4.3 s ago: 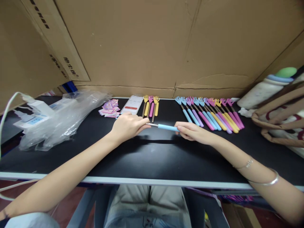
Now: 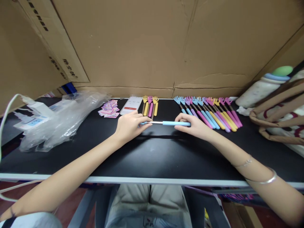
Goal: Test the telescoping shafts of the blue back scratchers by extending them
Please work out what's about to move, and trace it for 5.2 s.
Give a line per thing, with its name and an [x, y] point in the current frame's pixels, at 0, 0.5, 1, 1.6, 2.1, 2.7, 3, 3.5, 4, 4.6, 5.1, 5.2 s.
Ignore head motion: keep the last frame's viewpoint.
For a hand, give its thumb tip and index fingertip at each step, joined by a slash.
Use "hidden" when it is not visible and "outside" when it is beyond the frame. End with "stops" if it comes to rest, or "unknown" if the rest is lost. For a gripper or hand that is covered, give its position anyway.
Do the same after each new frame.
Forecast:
left hand: [151, 123]/[149, 121] [150, 122]/[148, 120] [151, 124]/[151, 122] [151, 126]/[150, 125] [152, 126]/[151, 125] [152, 128]/[152, 128] [153, 130]/[154, 132] [152, 126]/[153, 125] [152, 124]/[151, 121] [152, 123]/[151, 121] [152, 124]/[151, 123] [152, 125]/[151, 123]
right hand: [174, 126]/[177, 125] [178, 122]/[180, 119] [179, 121]/[179, 121] [178, 124]/[178, 128] [176, 124]/[178, 129] [176, 125]/[178, 126] [176, 126]/[178, 126] [175, 126]/[178, 126] [175, 124]/[177, 126] [173, 125]/[176, 128] [173, 127]/[174, 125] [173, 127]/[174, 125]

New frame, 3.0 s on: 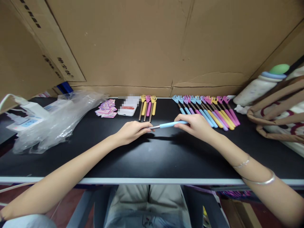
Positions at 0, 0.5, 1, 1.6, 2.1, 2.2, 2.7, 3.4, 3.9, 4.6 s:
left hand: [150, 129]/[152, 132] [150, 126]/[151, 125] [150, 123]/[149, 120] [150, 123]/[149, 120] [150, 124]/[149, 122] [150, 124]/[149, 123] [149, 127]/[149, 126] [149, 129]/[150, 128] [149, 127]/[148, 126] [150, 125]/[145, 124]

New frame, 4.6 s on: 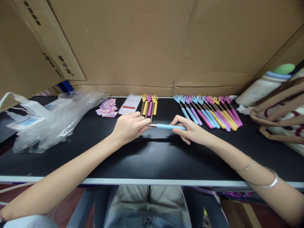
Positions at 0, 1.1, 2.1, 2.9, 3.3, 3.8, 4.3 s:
blue telescoping back scratcher: [158, 126] [164, 116] [162, 130] stops
left hand: [151, 125]/[146, 124] [142, 114]/[144, 109] [139, 126]/[140, 127] [139, 126]/[140, 125] [136, 126]/[137, 126] stops
right hand: [172, 129]/[173, 128] [183, 119]/[178, 117] [178, 132]/[180, 130] [178, 131]/[180, 129] [181, 132]/[180, 130] [185, 134]/[183, 131] [185, 133]/[186, 132]

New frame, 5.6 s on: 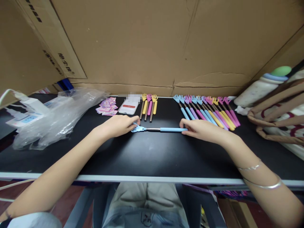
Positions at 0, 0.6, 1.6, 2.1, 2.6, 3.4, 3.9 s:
blue telescoping back scratcher: [160, 129] [160, 129] [160, 128] [160, 129] [161, 125] [163, 127] [164, 107]
left hand: [135, 125]/[136, 125] [135, 124]/[136, 125] [139, 121]/[138, 122] [149, 130]/[148, 128] [149, 125]/[148, 123] [156, 127]/[154, 124] [133, 107]/[132, 106]
right hand: [184, 132]/[185, 131] [184, 132]/[185, 131] [184, 131]/[185, 131] [185, 130]/[187, 129] [188, 114]/[185, 114] [169, 129]/[166, 125] [193, 110]/[191, 109]

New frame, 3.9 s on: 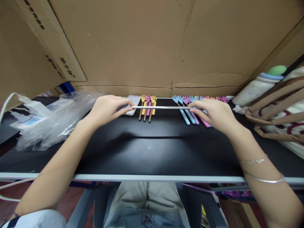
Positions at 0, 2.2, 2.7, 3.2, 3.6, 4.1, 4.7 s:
blue telescoping back scratcher: [162, 108] [168, 103] [167, 108] [163, 119] [164, 126] [161, 119] [170, 102]
left hand: [132, 108]/[131, 107] [99, 98]/[97, 98] [128, 105]/[127, 104] [149, 119]/[147, 119] [157, 125]/[154, 125] [145, 119]/[140, 118] [115, 100]/[109, 102]

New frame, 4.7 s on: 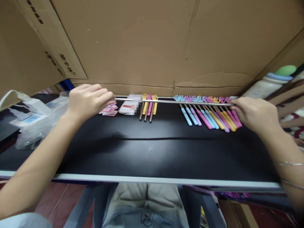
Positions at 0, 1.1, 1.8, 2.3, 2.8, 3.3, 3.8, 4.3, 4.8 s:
blue telescoping back scratcher: [172, 102] [170, 102] [169, 102] [170, 102] [169, 103] [168, 117] [167, 120] [166, 108] [171, 99]
left hand: [115, 99]/[109, 100] [101, 99]/[101, 99] [101, 99]/[101, 98] [102, 101]/[102, 98] [108, 100]/[106, 99] [146, 114]/[141, 116] [159, 120]/[151, 121] [118, 106]/[114, 107] [95, 96]/[89, 97]
right hand: [229, 107]/[230, 104] [237, 111]/[236, 108] [235, 111]/[235, 107] [236, 110]/[234, 107] [227, 109]/[225, 107] [184, 119]/[182, 119] [167, 122]/[167, 122] [207, 112]/[214, 114] [241, 104]/[244, 105]

